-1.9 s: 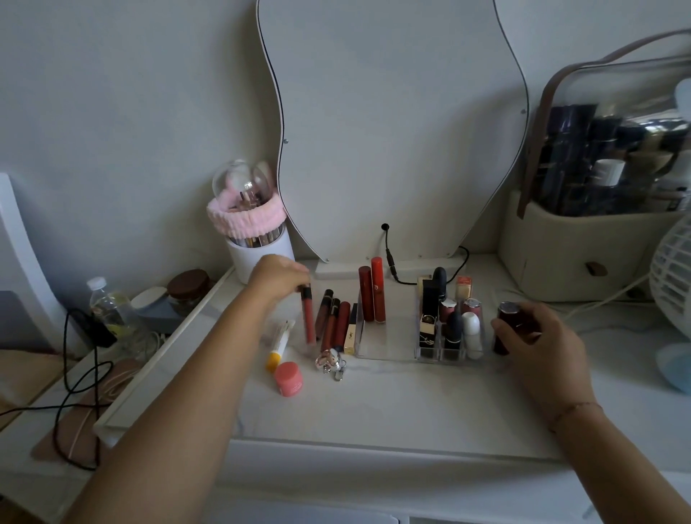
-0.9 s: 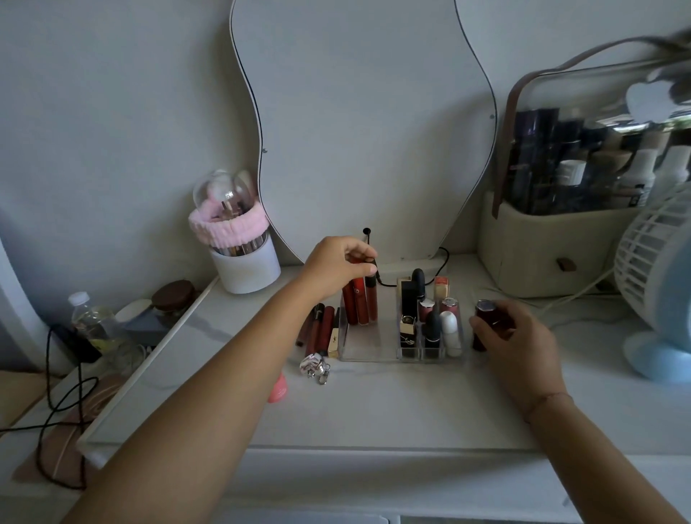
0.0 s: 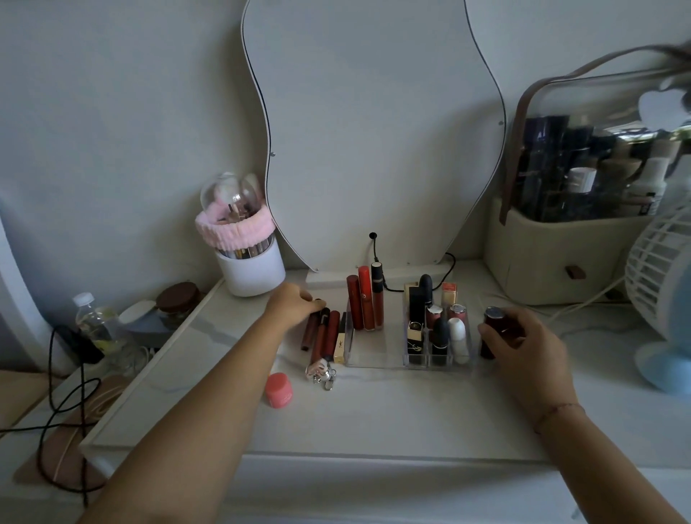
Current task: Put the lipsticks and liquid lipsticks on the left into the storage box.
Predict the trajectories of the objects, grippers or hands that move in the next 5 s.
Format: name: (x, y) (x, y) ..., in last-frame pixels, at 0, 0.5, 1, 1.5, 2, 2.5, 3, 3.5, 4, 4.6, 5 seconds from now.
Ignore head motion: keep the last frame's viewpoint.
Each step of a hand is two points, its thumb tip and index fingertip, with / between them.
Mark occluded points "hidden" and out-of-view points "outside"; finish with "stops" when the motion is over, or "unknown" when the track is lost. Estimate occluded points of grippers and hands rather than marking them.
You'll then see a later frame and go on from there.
brownish liquid lipstick with black cap: (311, 326) (301, 323) (337, 240) (398, 283) (391, 296) stops
rose-red liquid lipstick with black cap: (320, 335) (320, 335) (320, 335) (320, 335) (320, 335) (320, 335) (320, 335) (311, 319) (369, 280) (358, 304) (355, 302)
left hand: (325, 301)/(316, 304) (311, 296)/(309, 296) (322, 209)/(324, 195) (400, 259)/(401, 246) (395, 277)/(395, 256) (337, 251)/(335, 245) (329, 311)/(317, 316) (311, 290)/(311, 289) (367, 251)/(370, 235) (361, 281)/(360, 268) (361, 279)/(352, 259)

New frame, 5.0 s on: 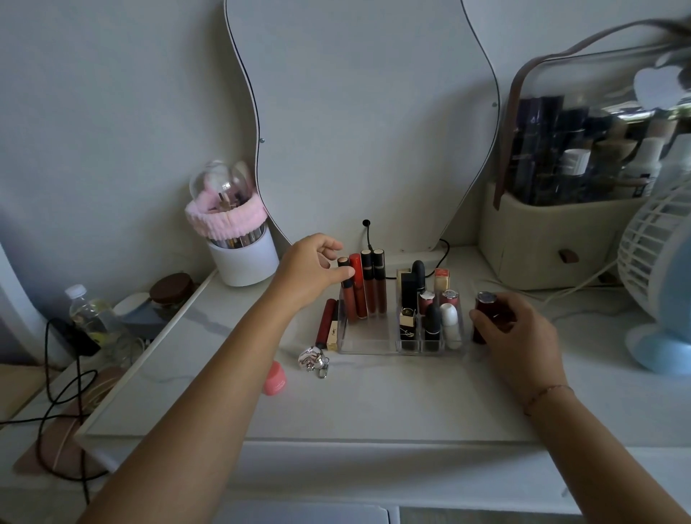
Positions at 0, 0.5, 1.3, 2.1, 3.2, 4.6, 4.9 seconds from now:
solid red lipstick tube: (325, 323) (325, 325) (317, 286) (365, 297) stops
slim black and gold lipstick: (334, 326) (334, 326) (334, 326) (334, 326) (333, 324) (325, 318) (319, 301)
left hand: (353, 266)/(344, 246) (335, 298)/(324, 310) (311, 260)/(312, 248) (371, 281)/(365, 267) (334, 327)/(332, 312) (316, 335)/(310, 331) (311, 297)/(308, 295)

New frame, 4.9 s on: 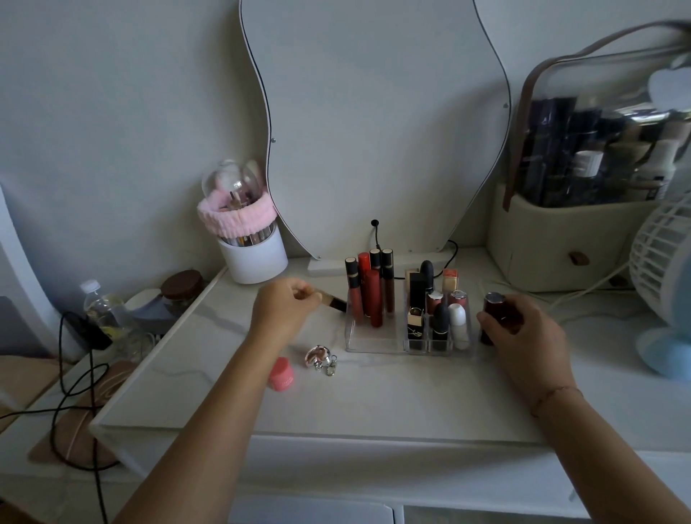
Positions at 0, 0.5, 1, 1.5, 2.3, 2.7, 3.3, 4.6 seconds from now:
slim black and gold lipstick: (327, 299) (380, 278) (393, 297) (395, 294) (394, 296) stops
dark red lipstick with silver trim: (491, 317) (491, 317) (491, 317) (492, 317) (502, 305) (437, 319) (348, 306) (357, 312)
left hand: (320, 295)/(317, 294) (381, 260)/(378, 255) (397, 276)/(394, 274) (391, 275)/(389, 264) (393, 277)/(389, 265) (431, 330)/(426, 309) (356, 303)/(349, 286) (363, 297)/(352, 294)
right hand: (481, 312)/(491, 301) (482, 312)/(491, 301) (482, 311)/(491, 299) (482, 311)/(491, 299) (495, 302)/(505, 289) (451, 331)/(439, 313) (450, 337)/(453, 325) (468, 332)/(479, 318)

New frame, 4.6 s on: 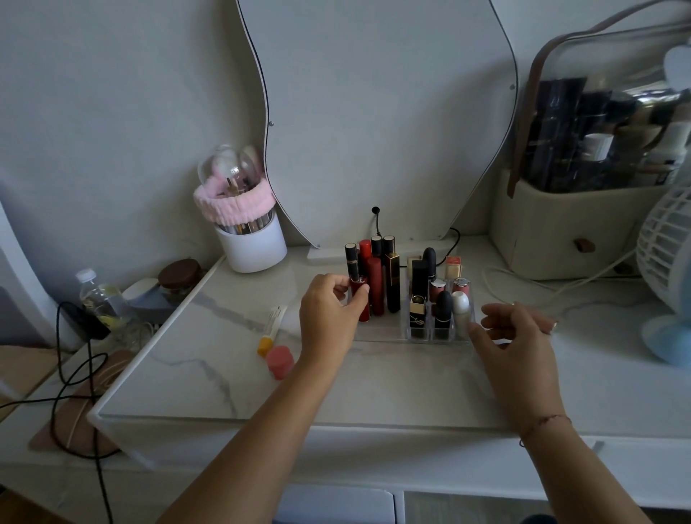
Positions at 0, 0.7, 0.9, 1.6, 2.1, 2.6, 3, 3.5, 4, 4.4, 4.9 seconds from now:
nude pink lip gloss: (543, 322) (543, 322) (533, 319) (461, 326) (417, 334) (393, 296) (397, 300) stops
white tube with yellow cap: (272, 330) (272, 330) (272, 330) (272, 330) (272, 330) (272, 330) (272, 330) (272, 330) (272, 330) (272, 330) (277, 305)
left hand: (364, 285)/(353, 282) (363, 292)/(342, 284) (354, 297)/(338, 290) (438, 353)/(429, 306) (421, 341)/(416, 322) (399, 302)/(395, 297) (399, 305)/(396, 302) (393, 307)/(391, 306) (394, 302)/(393, 300) (392, 303)/(390, 306) (284, 302)/(273, 296)
right hand: (471, 320)/(482, 306) (477, 323)/(486, 305) (532, 330)/(547, 302) (478, 341)/(476, 317) (444, 341)/(447, 323) (484, 340)/(481, 331) (483, 341)/(479, 330) stops

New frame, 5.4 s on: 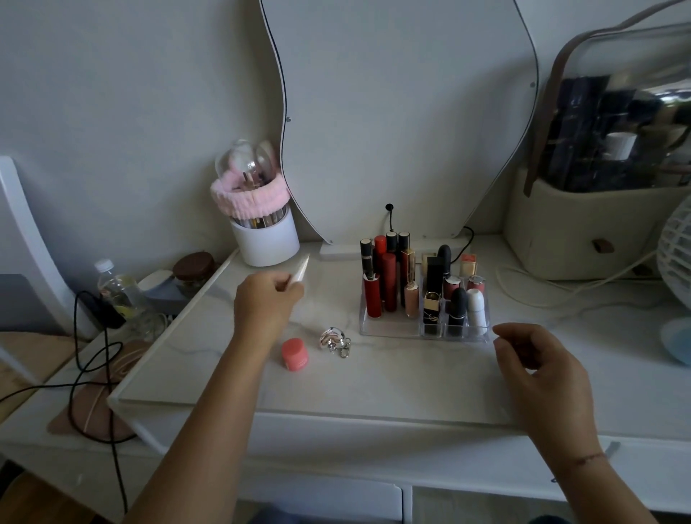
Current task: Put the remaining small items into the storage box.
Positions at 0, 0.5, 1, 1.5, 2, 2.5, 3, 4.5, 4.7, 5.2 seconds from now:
white tube with yellow cap: (298, 273) (398, 277) (400, 280) stops
small pink jar: (294, 353) (294, 353) (294, 353) (294, 353) (294, 353) (294, 353) (292, 351) (408, 317) stops
shiny silver keychain charm: (335, 341) (335, 341) (335, 341) (335, 341) (335, 341) (335, 341) (335, 341) (335, 341) (331, 340) (370, 270)
left hand: (298, 286)/(296, 292) (403, 287)/(398, 279) (403, 291)/(398, 293) (403, 296)/(391, 296) (400, 291)/(389, 291) (375, 312)/(363, 297) (305, 363)/(300, 338) (367, 324)/(356, 303) (346, 346)/(334, 329) (383, 280)/(371, 256)
right hand: (498, 342)/(492, 329) (497, 343)/(492, 329) (496, 344)/(491, 330) (496, 344)/(489, 331) (495, 344)/(490, 331) (493, 344)/(493, 325) (458, 332)/(482, 293) (467, 320)/(482, 296) stops

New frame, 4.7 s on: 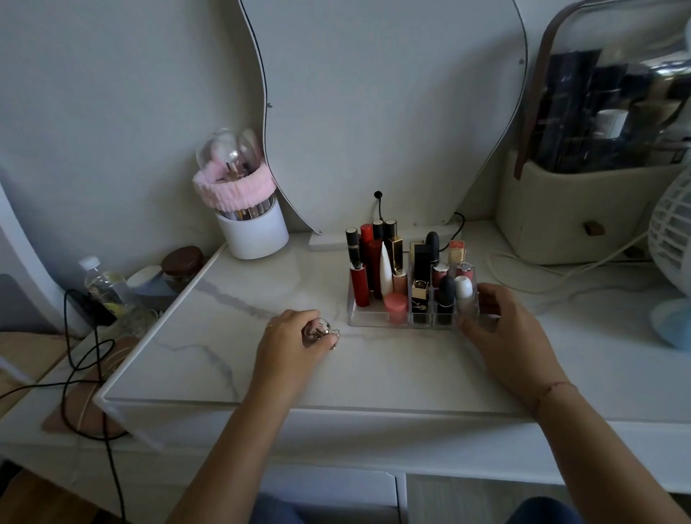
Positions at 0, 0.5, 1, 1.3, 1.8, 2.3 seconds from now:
shiny silver keychain charm: (318, 332) (354, 259) (361, 300) (363, 302) (366, 311) (371, 314)
left hand: (334, 337)/(322, 321) (369, 269)/(356, 245) (377, 307)/(361, 282) (378, 308)/(364, 290) (377, 310)/(370, 304) (363, 308)/(337, 285)

